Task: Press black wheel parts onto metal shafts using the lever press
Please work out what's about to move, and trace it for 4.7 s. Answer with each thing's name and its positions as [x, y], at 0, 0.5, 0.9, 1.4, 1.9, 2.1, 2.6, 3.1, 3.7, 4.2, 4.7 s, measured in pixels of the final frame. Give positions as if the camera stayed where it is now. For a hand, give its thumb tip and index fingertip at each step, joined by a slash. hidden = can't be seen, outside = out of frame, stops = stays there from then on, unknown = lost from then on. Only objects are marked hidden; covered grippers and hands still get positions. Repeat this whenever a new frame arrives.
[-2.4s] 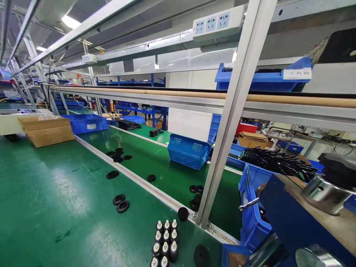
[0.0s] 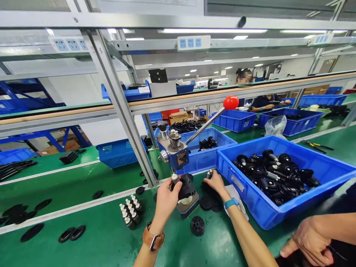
press lever with red knob: [210, 121] [208, 125] [224, 163] [223, 160] [211, 122] [211, 122] [211, 122] [211, 122] [211, 122] [224, 163] [224, 165]
black wheel and shaft assembly: [209, 180] [205, 178] [205, 178] [205, 178] [205, 178] [205, 178] [210, 182] [213, 184] [183, 183] [182, 180] [182, 180]
right hand: [205, 178]/[209, 172] [230, 88]/[221, 100] [242, 159]/[240, 164] [243, 154]/[240, 164] [227, 133]/[224, 127] [208, 161]/[210, 160] [206, 177]/[208, 176] [216, 180]/[213, 176] [217, 144]/[224, 132] [242, 157]/[240, 160] [243, 163]/[238, 167]

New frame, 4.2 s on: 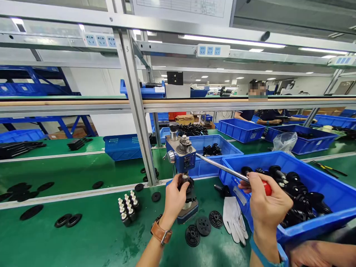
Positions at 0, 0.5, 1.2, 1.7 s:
press lever with red knob: [231, 171] [230, 174] [222, 126] [222, 126]
left hand: [187, 180]/[187, 175] [187, 180]/[186, 175] [251, 171]/[250, 170] [213, 207]/[211, 208]
right hand: [252, 168]/[248, 171] [252, 174]/[246, 178] [242, 130]/[239, 123] [212, 186]/[215, 185]

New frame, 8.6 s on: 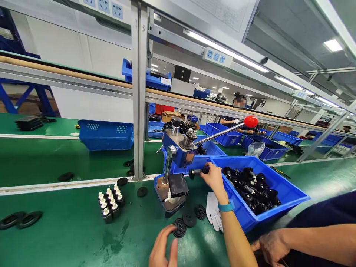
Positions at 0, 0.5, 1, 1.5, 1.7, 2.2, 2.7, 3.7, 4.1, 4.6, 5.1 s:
press lever with red knob: [224, 132] [224, 132] [224, 132] [224, 132] [226, 131] [225, 168] [227, 169] [224, 132] [224, 132] [224, 132] [223, 168]
black wheel and shaft assembly: [196, 173] [201, 207] [186, 224] [176, 179] [177, 178] [178, 178] [178, 178] hidden hidden hidden hidden
black wheel and shaft assembly: hidden hidden hidden [207, 176] [207, 176] [207, 176] [207, 176] [206, 178] [205, 179] [180, 178] [181, 177]
black wheel and shaft assembly: hidden hidden [199, 187] [188, 178] stops
left hand: [178, 233]/[180, 223] [199, 213]/[198, 205] [193, 223]/[189, 224] [181, 179]/[179, 174] [181, 177]/[181, 171] [182, 177]/[181, 172] [182, 176]/[181, 173] [213, 205]/[209, 205] [198, 199]/[206, 182] [183, 179]/[182, 174] [182, 178]/[183, 173]
right hand: [203, 174]/[203, 168] [209, 206]/[204, 197] [199, 192]/[196, 183] [224, 146]/[228, 138] [256, 107]/[243, 110] [243, 170]/[236, 172] [246, 170]/[237, 174] unknown

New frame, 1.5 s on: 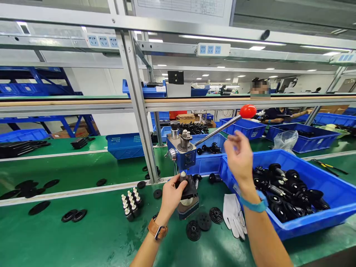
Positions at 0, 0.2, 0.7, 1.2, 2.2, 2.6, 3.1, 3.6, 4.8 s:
press lever with red knob: [224, 127] [221, 127] [229, 167] [231, 168] [223, 127] [223, 127] [223, 127] [229, 167] [224, 127]
black wheel and shaft assembly: [215, 179] [215, 179] [215, 179] [215, 179] [212, 180] [211, 181] [188, 180] [189, 181] hidden
left hand: [187, 181]/[186, 175] [187, 178]/[188, 173] [188, 179]/[189, 174] [188, 178]/[188, 174] [223, 208]/[222, 208] [205, 201]/[211, 184] [190, 180]/[189, 175] [190, 179]/[191, 174] [226, 206]/[225, 208]
right hand: [227, 143]/[232, 133] [249, 93]/[237, 99] [250, 168]/[245, 171] [254, 168]/[246, 172] unknown

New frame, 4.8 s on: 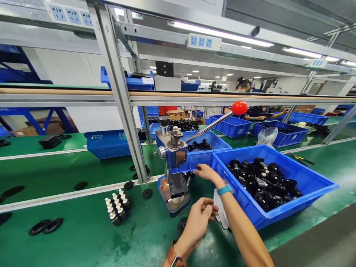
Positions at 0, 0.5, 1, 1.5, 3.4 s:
press lever with red knob: [214, 123] [214, 123] [214, 123] [221, 162] [213, 129]
black wheel and shaft assembly: [190, 177] [207, 183] [176, 179] [177, 176] hidden
left hand: [216, 202]/[215, 203] [188, 206]/[183, 188] [179, 177]/[180, 175] [179, 176]/[180, 174] unknown
right hand: [192, 164]/[194, 166] [207, 173]/[203, 184] [240, 108]/[259, 89] [233, 162]/[240, 183] [205, 132]/[208, 133]

